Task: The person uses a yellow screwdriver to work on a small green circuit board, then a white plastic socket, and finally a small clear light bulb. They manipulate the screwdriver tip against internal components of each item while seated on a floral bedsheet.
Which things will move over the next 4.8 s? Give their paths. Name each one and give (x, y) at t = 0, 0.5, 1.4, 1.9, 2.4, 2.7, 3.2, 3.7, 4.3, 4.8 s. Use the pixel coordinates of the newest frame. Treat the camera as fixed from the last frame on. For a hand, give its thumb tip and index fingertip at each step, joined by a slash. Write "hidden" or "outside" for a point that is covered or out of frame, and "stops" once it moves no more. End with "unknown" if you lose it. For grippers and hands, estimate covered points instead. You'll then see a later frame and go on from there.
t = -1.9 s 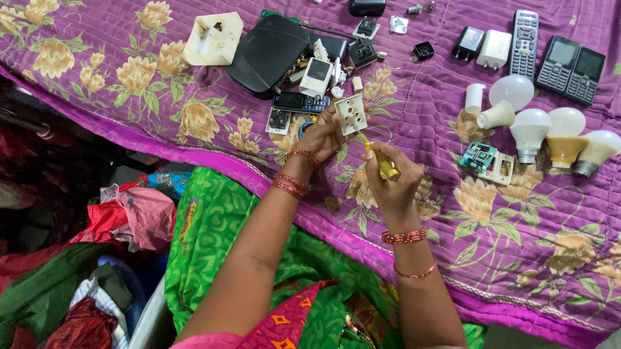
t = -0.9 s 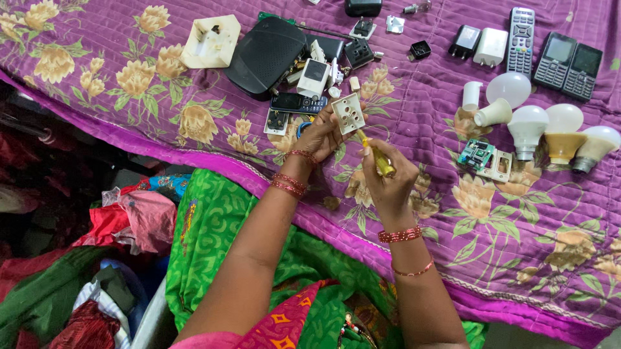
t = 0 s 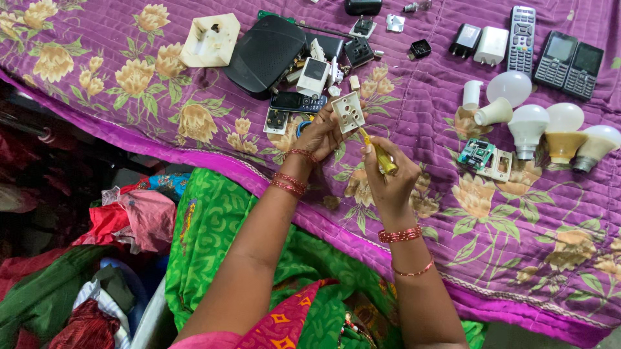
yellow screwdriver: (373, 146) (371, 147) (399, 138) (403, 132) (399, 136) (408, 137) (382, 141) (380, 145) (431, 130) (608, 158)
white plastic socket: (348, 112) (347, 113) (344, 111) (344, 126) (343, 124) (343, 121) (349, 120) (351, 120) (338, 118) (436, 165)
left hand: (334, 115)/(348, 99) (334, 116)/(347, 99) (330, 114)/(347, 96) (332, 123)/(358, 110) (329, 120)/(356, 104) (330, 118)/(356, 102) (334, 119)/(350, 103) (338, 120)/(350, 107) (336, 118)/(346, 93) (409, 149)/(445, 147)
right hand: (370, 149)/(372, 139) (370, 147)/(371, 139) (406, 135)/(398, 131) (410, 135)/(406, 128) (403, 141)/(397, 133) (413, 139)/(409, 132) (382, 143)/(383, 134) (380, 148)/(381, 138) (424, 141)/(430, 131) (608, 170)/(615, 164)

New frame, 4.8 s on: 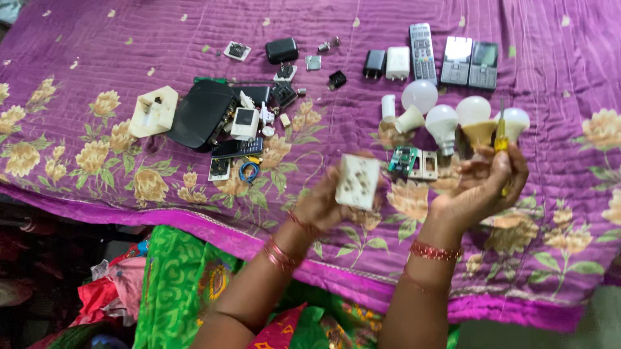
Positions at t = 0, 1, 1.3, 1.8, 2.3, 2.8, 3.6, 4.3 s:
yellow screwdriver: (502, 145) (492, 136) (490, 133) (417, 147) (341, 172) (333, 168) (312, 169) (310, 178)
white plastic socket: (357, 181) (380, 144) (382, 148) (383, 158) stops
hollow white charger shell: (244, 123) (244, 123) (244, 123) (244, 123) (250, 130) (272, 130) (298, 142) (302, 143)
left hand: (327, 172)/(365, 162) (397, 145)/(381, 127) (382, 160)/(387, 134) (296, 157)/(294, 150) (264, 145)/(236, 122) (271, 150)/(256, 118) (300, 162)/(285, 131) (302, 165)/(289, 135)
right hand: (505, 156)/(509, 149) (503, 146)/(504, 138) (502, 145)/(503, 138) (419, 140)/(418, 135) (339, 167)/(339, 167) (335, 172)/(336, 164) (308, 176)/(311, 168) (306, 187)/(303, 181)

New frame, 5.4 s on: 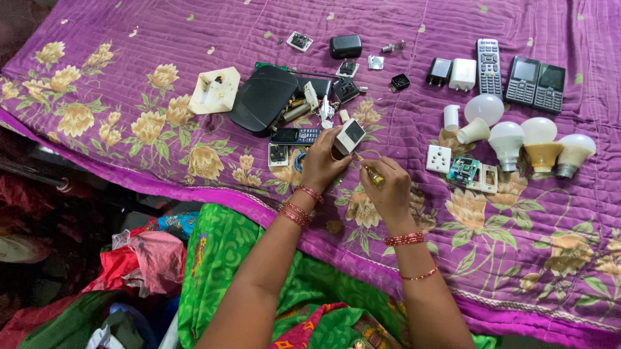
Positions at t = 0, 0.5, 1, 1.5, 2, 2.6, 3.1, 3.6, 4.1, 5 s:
yellow screwdriver: (368, 169) (402, 155) (388, 154) (378, 160) (376, 155) stops
hollow white charger shell: (349, 137) (357, 130) (351, 133) (350, 134) (357, 136) stops
left hand: (352, 157)/(341, 126) (353, 141)/(343, 133) (337, 134)/(356, 128) (337, 134)/(354, 130) (343, 136)/(360, 135) (347, 136)/(361, 134) (347, 136)/(364, 137) stops
right hand: (363, 168)/(363, 163) (400, 156)/(400, 149) (388, 162)/(390, 152) (376, 164)/(388, 160) (373, 161)/(381, 156) stops

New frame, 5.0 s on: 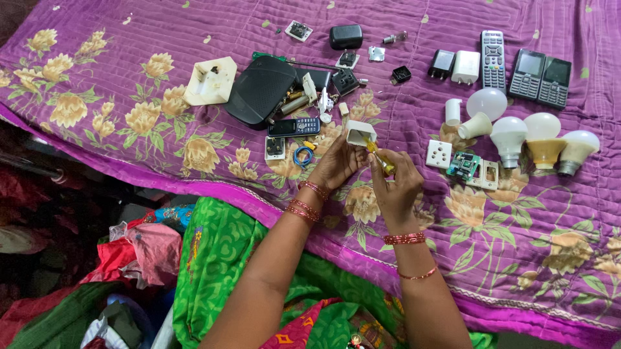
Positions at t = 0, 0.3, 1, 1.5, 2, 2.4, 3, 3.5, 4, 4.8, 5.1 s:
yellow screwdriver: (376, 151) (374, 150) (391, 153) (422, 131) (425, 137) (417, 132) (370, 131) (352, 136) stops
hollow white charger shell: (360, 134) (362, 134) (359, 133) (366, 141) (385, 149) (379, 148) (352, 142) (341, 147) (399, 75) (406, 70) (408, 69)
small clear light bulb: (395, 38) (395, 38) (395, 38) (395, 38) (395, 38) (395, 38) (395, 38) (395, 38) (395, 38) (384, 54) (366, 75)
left hand: (344, 131)/(364, 135) (346, 128)/(366, 133) (353, 137)/(358, 126) (375, 158)/(364, 130) (382, 158)/(377, 136) (371, 154)/(368, 126) (347, 135)/(343, 130) (342, 132)/(339, 120) (340, 131)/(344, 123) (346, 139)/(345, 122) (348, 148)/(348, 128)
right hand: (373, 157)/(380, 151) (372, 156)/(379, 149) (393, 150)/(395, 154) (422, 145)/(429, 142) (398, 149)/(410, 138) (411, 142)/(404, 138) (364, 155)/(370, 145) (335, 169)/(342, 143) (392, 93)/(403, 62) (398, 56)/(385, 47) (373, 83)/(381, 81)

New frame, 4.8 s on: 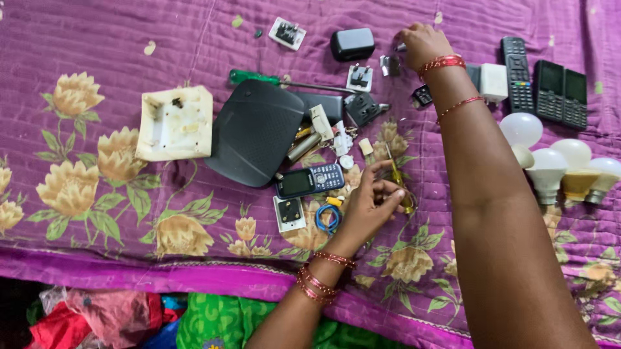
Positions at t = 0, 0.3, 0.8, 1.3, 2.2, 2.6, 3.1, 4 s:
small clear light bulb: (402, 46) (413, 100) (421, 194) (413, 197) (405, 205) (407, 210) (395, 213) (404, 199)
left hand: (401, 193)/(389, 162) (399, 199)/(396, 172) (407, 205)/(409, 181) (406, 205)/(407, 187) (408, 217)/(405, 194) (415, 216)/(400, 197) (381, 192)/(390, 206) (403, 209)/(403, 190)
right hand: (415, 46)/(398, 31) (414, 104)/(423, 101) (427, 192)/(431, 188) (418, 202)/(419, 196) (412, 210)/(421, 211) (411, 215)/(425, 216) (399, 223)/(407, 224) (411, 213)/(418, 210)

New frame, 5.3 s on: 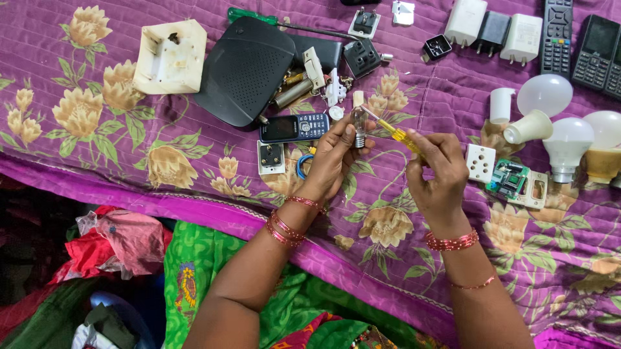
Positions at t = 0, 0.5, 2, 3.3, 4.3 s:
yellow screwdriver: (401, 137) (402, 136) (431, 158) (437, 146) (384, 142)
small clear light bulb: (359, 127) (360, 128) (374, 135) (378, 130) (389, 144)
left hand: (351, 126)/(364, 113) (353, 129)/(364, 114) (370, 144)/(367, 130) (370, 142)/(369, 123) (376, 145)/(379, 137)
right hand: (419, 157)/(412, 134) (423, 156)/(414, 133) (454, 161)/(449, 155) (472, 143)/(462, 140) (403, 155)/(406, 136)

